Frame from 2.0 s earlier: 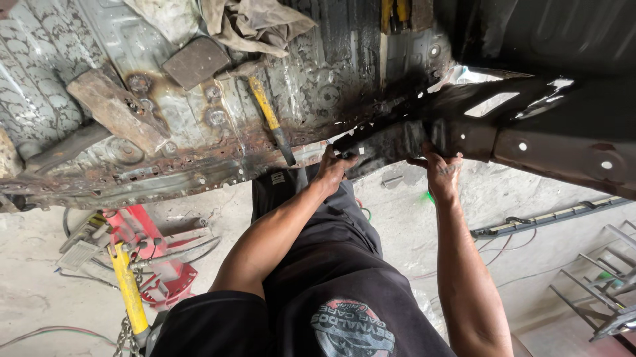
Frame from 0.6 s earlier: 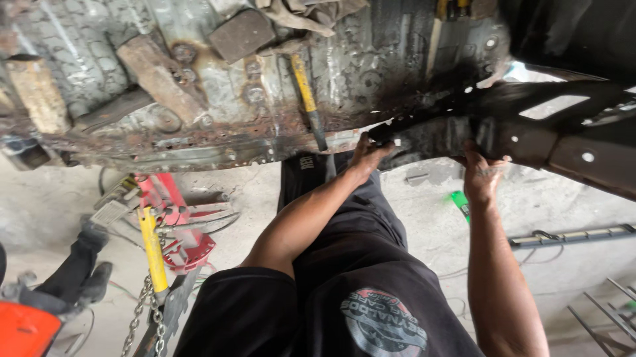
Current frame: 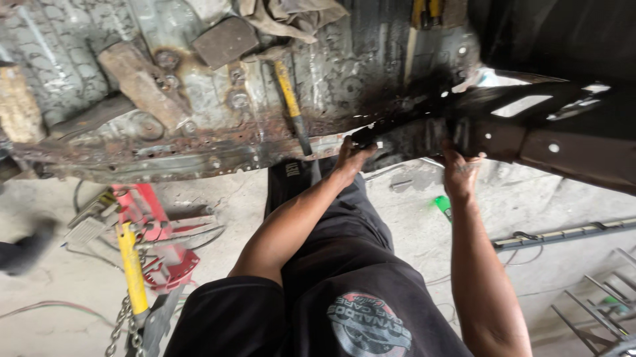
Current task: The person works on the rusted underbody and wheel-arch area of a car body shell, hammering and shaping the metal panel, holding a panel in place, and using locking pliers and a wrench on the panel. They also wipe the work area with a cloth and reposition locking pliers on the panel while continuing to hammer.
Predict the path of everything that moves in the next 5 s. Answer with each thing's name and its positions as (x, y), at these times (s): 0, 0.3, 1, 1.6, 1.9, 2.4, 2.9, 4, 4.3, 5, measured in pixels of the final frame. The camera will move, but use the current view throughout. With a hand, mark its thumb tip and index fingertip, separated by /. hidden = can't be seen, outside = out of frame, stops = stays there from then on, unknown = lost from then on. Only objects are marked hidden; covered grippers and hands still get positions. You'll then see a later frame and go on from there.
curved sheet-metal panel: (449, 129) (449, 123) (453, 122) (457, 125) (440, 138) (440, 131) (474, 107) (468, 108) (469, 113) (461, 126)
left hand: (380, 142)/(369, 134) (382, 142)/(373, 136) (381, 144)/(368, 139) (384, 145)/(383, 141) (375, 154)/(371, 156) (371, 158)/(368, 155) (388, 133)/(380, 130) (385, 132)/(380, 141) (378, 129)/(375, 130) (373, 139)/(361, 140)
right hand: (445, 142)/(452, 132) (445, 140)/(450, 130) (448, 137)/(448, 132) (450, 140)/(452, 133) (439, 147)/(439, 142) (439, 141)/(440, 138) (470, 120)/(473, 117) (466, 123)/(462, 122) (460, 133)/(463, 126) (455, 139)/(451, 138)

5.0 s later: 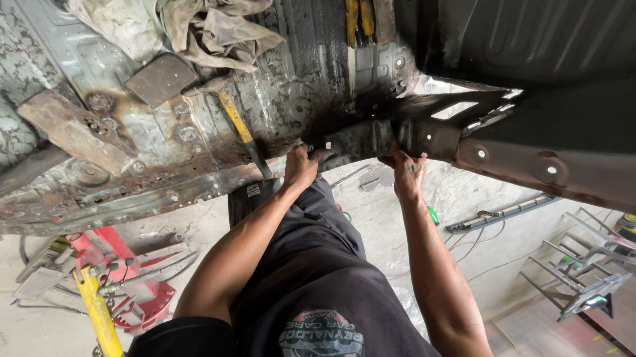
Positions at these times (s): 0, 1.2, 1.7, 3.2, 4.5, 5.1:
curved sheet-metal panel: (399, 131) (420, 138) (417, 135) (402, 139) (373, 135) (394, 136)
yellow-handled hammer: (237, 121) (237, 121) (237, 121) (237, 121) (237, 121) (247, 130)
left hand: (323, 150)/(312, 152) (484, 76)/(487, 58) (460, 54)/(480, 26) (461, 86)/(454, 89) (334, 172)/(353, 151) (344, 186)/(354, 156)
right hand: (395, 144)/(392, 143) (388, 161)/(390, 159) (391, 154)/(388, 151) (386, 148)/(382, 146) (384, 183)/(377, 183) (249, 154)/(263, 128)

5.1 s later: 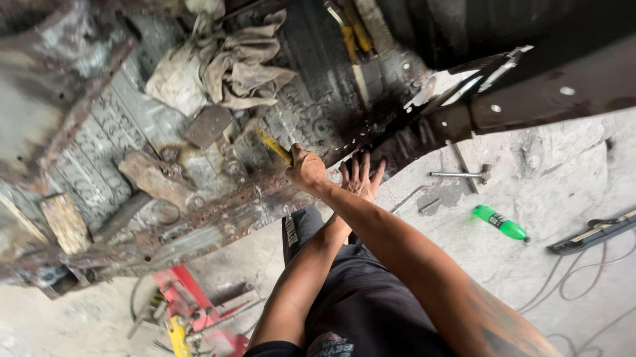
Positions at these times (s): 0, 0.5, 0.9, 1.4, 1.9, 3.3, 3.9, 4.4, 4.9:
curved sheet-metal panel: (417, 129) (372, 132) (356, 127) (378, 129) (380, 130) (340, 148) (306, 130) (309, 152) (302, 146)
yellow-handled hammer: (275, 148) (369, 180) (402, 194) (432, 200) (436, 210) (415, 192) (396, 164) (365, 166) (368, 165)
left hand: (380, 190)/(382, 157) (363, 162)/(361, 139) (349, 166)/(349, 144) (359, 163)/(364, 143) (365, 161)/(368, 147) (250, 180)/(286, 157) (242, 142)/(252, 123) (229, 179)/(227, 165) (222, 126)/(203, 107)
right hand: (279, 165)/(287, 141) (395, 216)/(393, 197) (419, 231)/(425, 215) (445, 236)/(432, 206) (461, 253)/(435, 213) (420, 227)/(408, 204) (399, 211)/(388, 192) (375, 198)/(376, 179) (370, 197)/(373, 180)

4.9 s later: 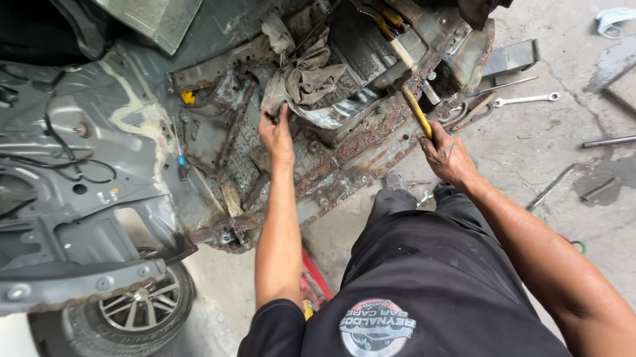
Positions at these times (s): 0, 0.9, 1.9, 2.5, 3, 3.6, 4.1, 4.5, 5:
curved sheet-metal panel: (348, 107) (355, 112) (349, 112) (354, 119) (364, 123) (369, 103) (349, 111) (354, 115) (353, 106)
yellow-handled hammer: (418, 113) (571, 141) (407, 138) (342, 123) (349, 129) (352, 126) (336, 106) (341, 110) (423, 108)
crumpled beige cloth: (314, 77) (314, 77) (314, 77) (314, 77) (266, 77) (317, 117) (281, 90) (302, 92) (310, 108)
left hand: (286, 101)/(277, 95) (304, 111)/(296, 111) (291, 111)/(290, 107) (307, 79)/(288, 66) (254, 93)/(250, 83) (285, 129)/(302, 102) (292, 122)/(272, 90) (282, 126)/(296, 107) (279, 118)/(289, 107)
right hand: (422, 138)/(426, 125) (539, 132)/(519, 131) (410, 165)/(418, 161) (355, 148)/(360, 131) (362, 152)/(366, 136) (351, 137)/(358, 124) (351, 133)/(355, 120) (355, 137)/(358, 125) (417, 140)/(424, 132)

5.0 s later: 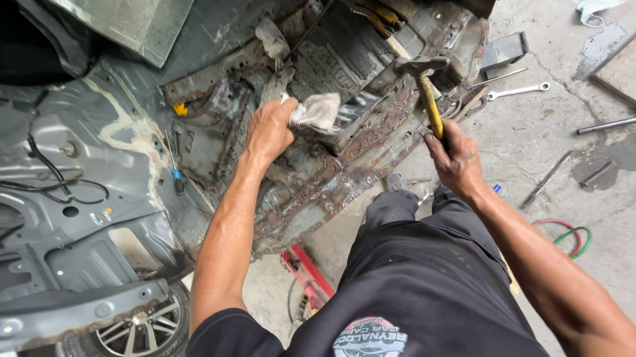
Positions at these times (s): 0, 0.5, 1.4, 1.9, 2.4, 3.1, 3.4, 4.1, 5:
curved sheet-metal panel: (358, 106) (365, 101) (358, 96) (362, 93) (364, 96) (368, 95) (364, 98) (366, 108) (328, 159)
yellow-handled hammer: (430, 104) (457, 81) (593, 91) (522, 21) (510, 24) (430, 100) (591, 94) (434, 134) hidden
crumpled beige cloth: (314, 111) (321, 118) (322, 113) (322, 117) (326, 118) (328, 116) (327, 117) (323, 124) (255, 211)
left hand: (282, 123)/(292, 111) (291, 129)/(298, 117) (290, 121)/(296, 115) (292, 128)/(295, 122) (298, 127)/(300, 121) (296, 123)/(302, 120) (293, 119)/(299, 117) (293, 131)/(295, 126) (252, 234)/(248, 216)
right hand: (427, 137)/(433, 129) (463, 125)/(467, 121) (538, 117)/(537, 100) (502, 81)/(500, 74) (488, 79)/(490, 77) (435, 126)/(444, 124) (562, 101)/(550, 92) (435, 150)/(443, 144) (360, 122)/(358, 84)

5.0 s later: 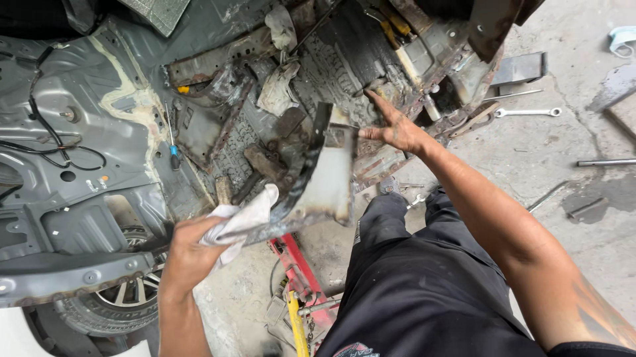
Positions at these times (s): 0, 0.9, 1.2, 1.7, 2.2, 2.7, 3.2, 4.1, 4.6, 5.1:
curved sheet-metal panel: (323, 174) (555, 170) (557, 150) (482, 143) (416, 143) (412, 104) (433, 51) (444, 84) (457, 71) (459, 62)
yellow-handled hammer: hidden (387, 104) (387, 104) (374, 111) (338, 106) stops
crumpled beige cloth: (241, 220) (343, 120) (414, 129) (391, 163) (328, 130) stops
left hand: (236, 239)/(235, 221) (354, 132)/(343, 122) (407, 149)/(426, 134) (372, 151)/(383, 137) (396, 192)/(397, 131) (383, 133)/(374, 113) (442, 75)/(416, 53) (447, 68)/(439, 36) (452, 64)/(440, 50) (453, 87)/(456, 64)
right hand: (364, 136)/(369, 93) outside outside (574, 163)/(578, 151) (462, 147)/(464, 138) (486, 100)/(480, 83) (553, 141)/(547, 127) (538, 136)/(529, 126) (507, 64)/(492, 63) (463, 44)/(456, 51)

